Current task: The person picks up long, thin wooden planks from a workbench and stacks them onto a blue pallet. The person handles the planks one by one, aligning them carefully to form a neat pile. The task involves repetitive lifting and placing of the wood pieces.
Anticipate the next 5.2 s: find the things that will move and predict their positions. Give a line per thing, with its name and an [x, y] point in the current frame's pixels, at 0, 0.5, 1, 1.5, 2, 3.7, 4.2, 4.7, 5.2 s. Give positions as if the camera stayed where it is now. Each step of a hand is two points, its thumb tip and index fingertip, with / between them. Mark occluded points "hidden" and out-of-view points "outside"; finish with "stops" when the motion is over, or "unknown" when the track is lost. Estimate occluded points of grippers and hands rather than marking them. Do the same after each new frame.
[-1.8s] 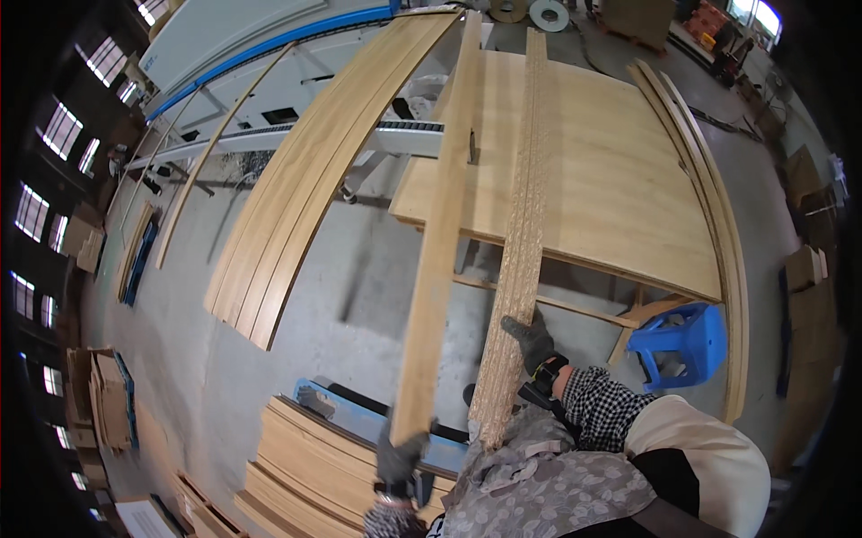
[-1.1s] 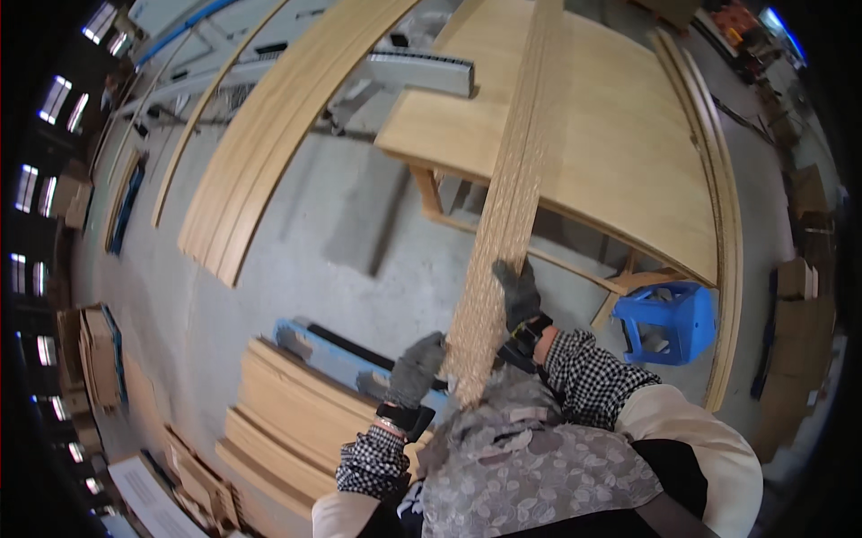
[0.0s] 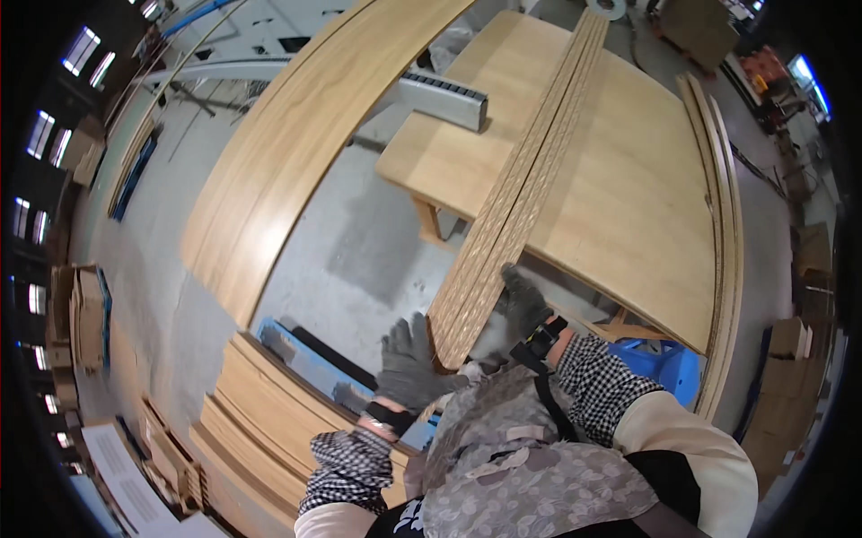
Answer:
bundle of long wooden planks: [525, 195] [524, 227] [544, 275] [518, 246] [360, 294] [426, 336] [449, 317] [436, 328] [426, 342]
left hand: [446, 378]/[406, 322] [455, 425]/[426, 397] [470, 464]/[440, 443] [514, 495]/[482, 493] [547, 496]/[516, 506] [492, 432]/[473, 431] [503, 439]/[505, 435] [502, 417]/[505, 422] [503, 432]/[500, 423]
right hand: [500, 280]/[492, 273] [518, 253]/[497, 251] [489, 225]/[474, 231] [462, 318]/[440, 319] [387, 430]/[384, 438] [359, 376]/[364, 371] [354, 376]/[357, 369] [358, 385]/[361, 376] [364, 384]/[368, 378]

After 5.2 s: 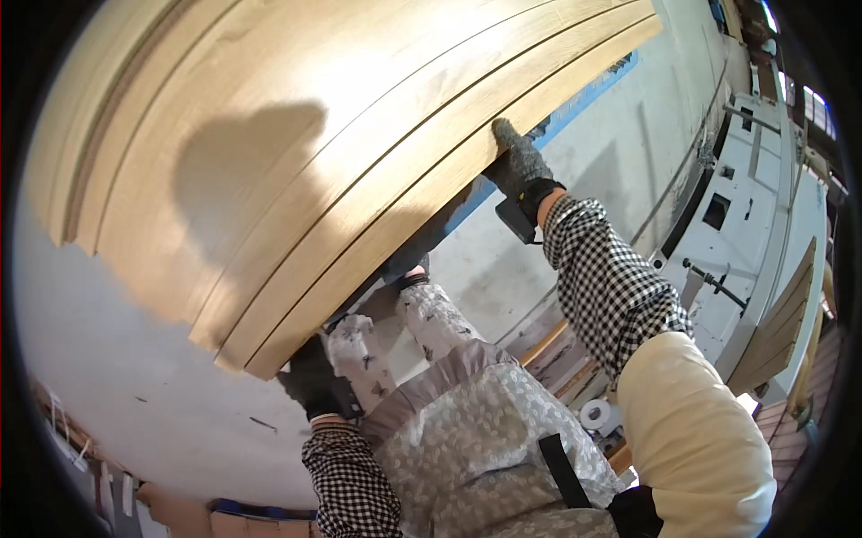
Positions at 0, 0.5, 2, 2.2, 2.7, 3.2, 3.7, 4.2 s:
bundle of long wooden planks: [431, 191] [442, 93] [442, 93] [442, 93] [442, 93] hidden hidden hidden
long thin wooden plank: hidden hidden [452, 84] [452, 84] [452, 84] [471, 105] [480, 115] [490, 135]
left hand: [295, 351]/[305, 337] [292, 407]/[297, 389] [640, 183]/[579, 133] [692, 39]/outside outside outside stops
right hand: [497, 122]/[484, 121] [438, 373]/[436, 363] [666, 168]/[654, 163] [692, 139]/[681, 140] [656, 71]/[645, 81] [641, 28]/[640, 32] [645, 30]/[643, 38] [648, 36]/[643, 36]

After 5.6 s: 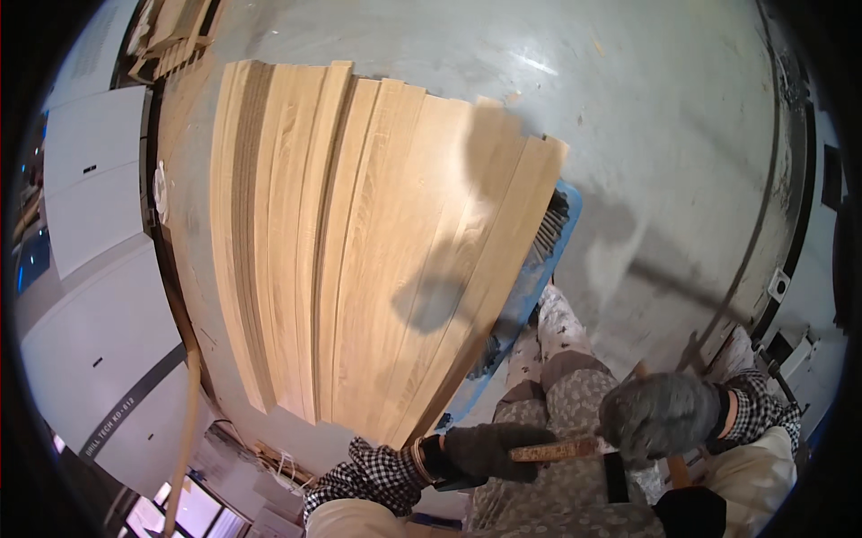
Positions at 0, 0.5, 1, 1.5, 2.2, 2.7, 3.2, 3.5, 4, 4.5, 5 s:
long thin wooden plank: [539, 453] [505, 423] [604, 302] [588, 282] [474, 252] [427, 216] [439, 208] [439, 208] [439, 208] [439, 208] hidden
long thin wooden plank: hidden hidden hidden hidden hidden [520, 252] [525, 247] [536, 236] [526, 242] [538, 279] [552, 332]
left hand: [535, 472]/[555, 446] [494, 480]/[499, 447] [465, 457]/[432, 425] [468, 448]/[448, 424] [439, 349]/[410, 312] [443, 279]/[399, 255] [499, 237]/[488, 206] [566, 216]/[550, 209] [558, 212]/[541, 209] [584, 265]/[575, 258] [602, 333]/[588, 315]
right hand: [635, 446]/[612, 443] [573, 389]/[574, 353] [492, 443]/[492, 415] [563, 347]/[553, 339] [444, 288]/[443, 290] [551, 186]/[560, 167] [530, 164]/[531, 160] [558, 185]/[558, 178] [569, 175]/[563, 171] [599, 222]/[585, 213] [650, 279]/[633, 270]

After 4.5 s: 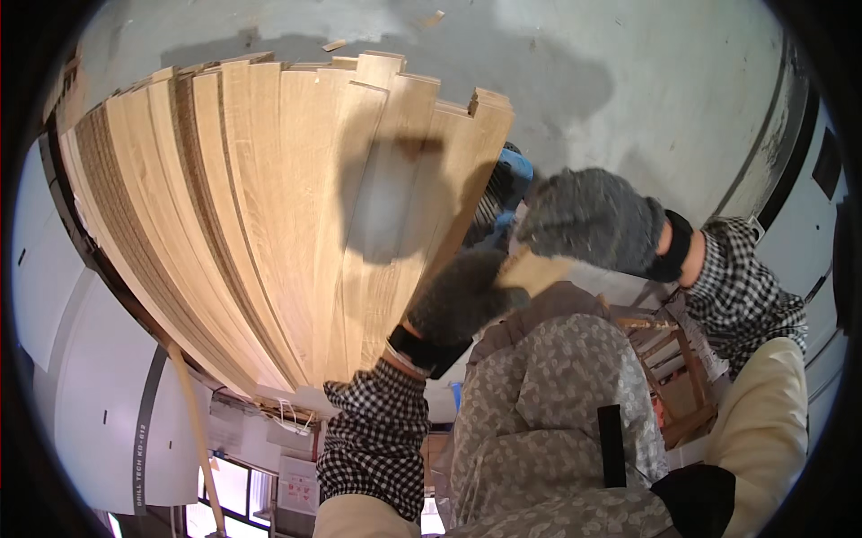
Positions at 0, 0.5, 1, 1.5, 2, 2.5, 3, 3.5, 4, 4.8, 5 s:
long thin wooden plank: [465, 312] [473, 404] [472, 430] [476, 442] [453, 464] [564, 353] [343, 225] [366, 198] [398, 182] stops
long thin wooden plank: hidden hidden hidden hidden hidden hidden hidden hidden hidden [501, 202] [520, 220]
left hand: [525, 295]/[515, 273] [536, 386]/[523, 364] [526, 407]/[516, 381] [534, 432]/[524, 401] [533, 426]/[517, 379] [441, 383]/[410, 349] [347, 369]/[318, 355] [388, 259]/[345, 228] [501, 133]/[466, 90] [509, 143]/[478, 101] [508, 141]/[478, 98]
right hand: [551, 244]/[531, 236] [598, 376]/[581, 357] [573, 400]/[554, 381] [678, 415]/[656, 398] [532, 372]/[532, 314] [545, 372]/[538, 341] [330, 257]/[333, 239] [540, 156]/[538, 151] [517, 135]/[510, 120] [532, 146]/[528, 134] [568, 161]/[560, 154]

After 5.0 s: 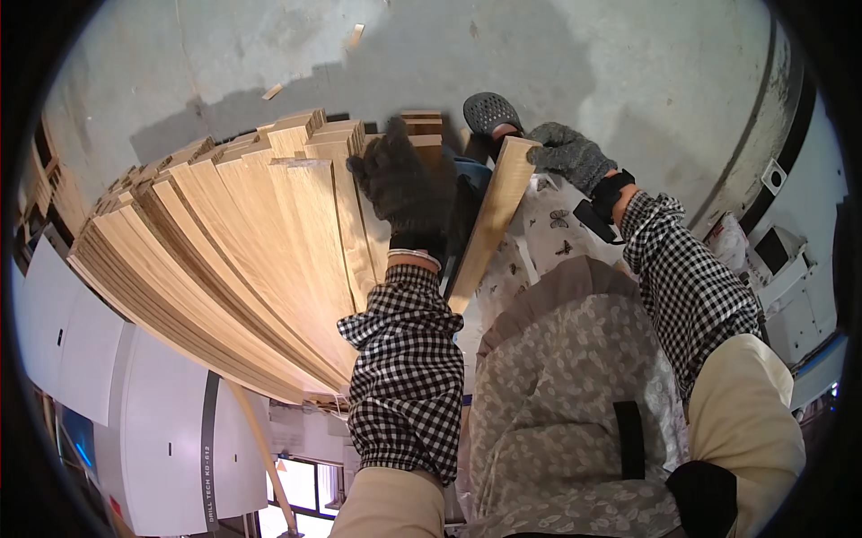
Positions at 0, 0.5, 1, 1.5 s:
long thin wooden plank: [488, 229] [494, 291] [494, 304] [493, 344]
left hand: [446, 153]/[397, 121] [527, 301]/[488, 264] [526, 302]/[498, 288] [511, 337]/[482, 333]
right hand: [528, 152]/[522, 144] [594, 195]/[586, 181] [589, 190]/[580, 141] [537, 364]/[510, 331]

